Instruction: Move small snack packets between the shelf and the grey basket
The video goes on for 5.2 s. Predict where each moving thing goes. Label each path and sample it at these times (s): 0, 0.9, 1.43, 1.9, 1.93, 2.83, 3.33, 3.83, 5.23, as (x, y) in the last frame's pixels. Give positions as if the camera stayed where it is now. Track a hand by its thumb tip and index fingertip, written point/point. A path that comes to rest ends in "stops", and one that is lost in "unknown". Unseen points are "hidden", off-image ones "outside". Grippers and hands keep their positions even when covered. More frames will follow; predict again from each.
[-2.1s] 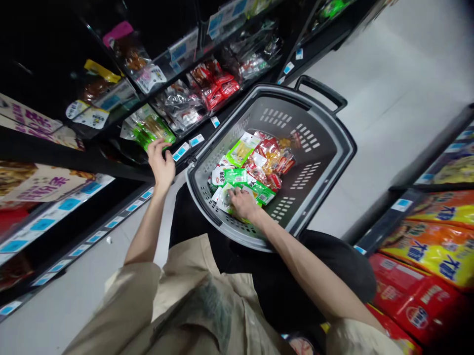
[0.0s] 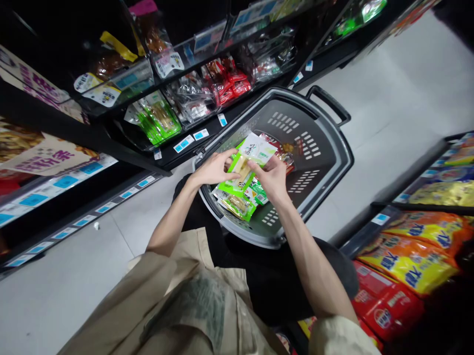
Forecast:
green and white snack packet: (247, 163) (249, 160) (244, 161) (242, 156) (243, 156) (235, 144) (176, 139) (156, 165) (161, 113)
left hand: (240, 178)/(242, 157) (240, 174)/(239, 152) (235, 170)/(236, 151) (237, 167)/(232, 148) (237, 167)/(232, 148) (235, 155)/(229, 140) (190, 136)/(194, 127) (153, 159)/(150, 159) (163, 127)/(154, 117)
right hand: (248, 160)/(251, 150) (238, 173)/(239, 164) (237, 171)/(241, 159) (237, 172)/(244, 166) (238, 171)/(244, 166) (234, 178)/(238, 157) unknown

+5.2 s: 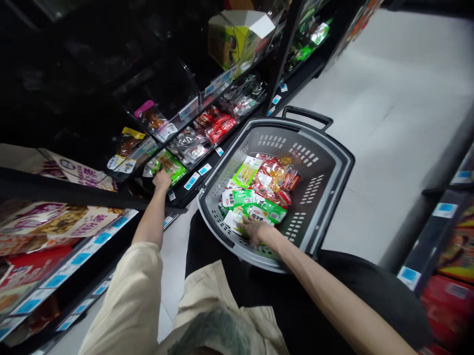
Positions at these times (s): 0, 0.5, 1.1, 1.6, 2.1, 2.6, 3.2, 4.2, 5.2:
green and white snack packet: (240, 224) (240, 224) (247, 218) (248, 192) (232, 186) (238, 185) (242, 185) (241, 180) (238, 181)
left hand: (172, 173)/(164, 167) (177, 169)/(178, 167) (234, 191)/(237, 190) (246, 203)/(245, 184) (233, 188)/(227, 181) (236, 189)/(225, 176) (237, 194)/(228, 183) stops
right hand: (254, 246)/(236, 225) (252, 244)/(239, 225) (242, 219)/(239, 214) (241, 181)/(244, 178) (238, 180)/(239, 175) (233, 190)/(234, 183) (232, 191)/(234, 181) (231, 194)/(234, 183) (235, 192)/(237, 183)

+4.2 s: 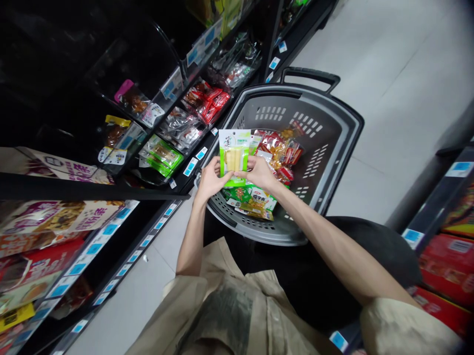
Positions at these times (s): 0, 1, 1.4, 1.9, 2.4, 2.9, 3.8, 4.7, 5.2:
green and white snack packet: (235, 158) (231, 159) (229, 162) (219, 160) (176, 177) (171, 198) (163, 157) (161, 155) (158, 157)
left hand: (235, 174)/(226, 163) (235, 174)/(227, 162) (231, 173)/(224, 161) (220, 165)/(214, 154) (177, 165)/(184, 168) (171, 196)/(171, 189) (170, 162)/(163, 155) (174, 168)/(167, 156) (201, 163)/(209, 161)
right hand: (228, 175)/(231, 163) (232, 172)/(235, 163) (231, 175)/(233, 165) (238, 197)/(234, 186) (253, 208)/(247, 199) (252, 209)/(245, 198) (251, 211)/(247, 201) (255, 209)/(244, 200) (251, 212)/(249, 206)

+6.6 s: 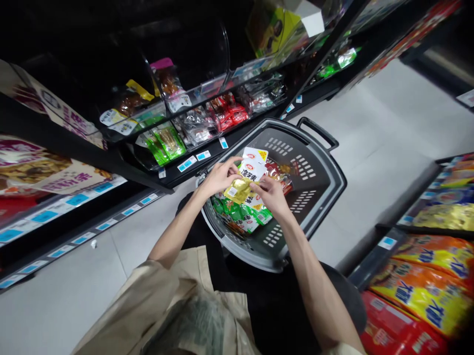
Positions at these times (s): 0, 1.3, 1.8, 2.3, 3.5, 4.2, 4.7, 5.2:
yellow and white konjac snack packet: (244, 177) (227, 151) (228, 160) (226, 167) (230, 177) (240, 164) stops
yellow and white konjac snack packet: (247, 175) (253, 173) (252, 192) (245, 193) (234, 209) (253, 165) (243, 163) (242, 163)
left hand: (239, 176)/(245, 161) (236, 164)/(232, 151) (228, 153)/(228, 152) (220, 148)/(221, 139) (223, 150)/(225, 152) (243, 181)/(239, 156) (239, 173)/(236, 153) (236, 175)/(236, 152)
right hand: (249, 183)/(251, 183) (256, 186)/(256, 180) (258, 201)/(253, 191) (257, 201)/(252, 192) (234, 191)/(234, 191) (248, 182)/(248, 178) (248, 180)/(244, 180) (238, 218)/(239, 206)

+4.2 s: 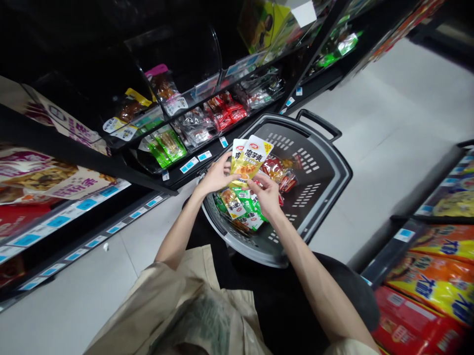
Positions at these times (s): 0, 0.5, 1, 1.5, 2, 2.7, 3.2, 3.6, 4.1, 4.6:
yellow and white konjac snack packet: (238, 162) (235, 160) (236, 161) (237, 159) (234, 150) (246, 165) (231, 145) (249, 158) (248, 165) (238, 165)
yellow and white konjac snack packet: (251, 162) (241, 160) (241, 161) (243, 160) (239, 154) (249, 167) (236, 149) (255, 159) (251, 166) (245, 165)
yellow and white konjac snack packet: (233, 203) (233, 203) (233, 203) (231, 201) (242, 186) (253, 167) (269, 157) (249, 162) (254, 166) (257, 162)
left hand: (242, 178)/(238, 154) (238, 171)/(234, 151) (236, 172)/(234, 150) (239, 169)/(233, 144) (230, 164)/(237, 166) (245, 177)/(239, 182) (235, 164)/(234, 160) (241, 177)/(233, 157) (241, 171)/(242, 166) (235, 171)/(236, 156)
right hand: (247, 178)/(248, 175) (247, 177)/(244, 177) (241, 216)/(242, 204) (233, 202)/(232, 202) (253, 174)/(261, 165) (259, 170)/(265, 171) (265, 169)/(270, 173) (253, 174)/(254, 171) (251, 175)/(252, 172) (259, 172)/(258, 171)

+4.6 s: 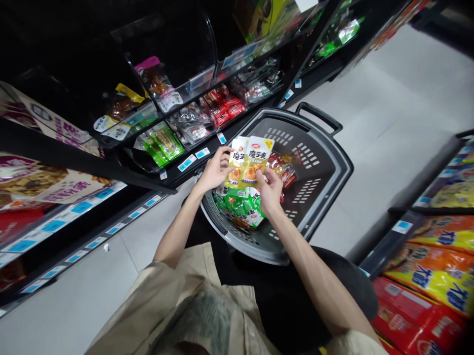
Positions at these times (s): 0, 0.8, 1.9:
left hand: (233, 169)/(234, 153) (237, 170)/(234, 155) (228, 158)/(229, 151)

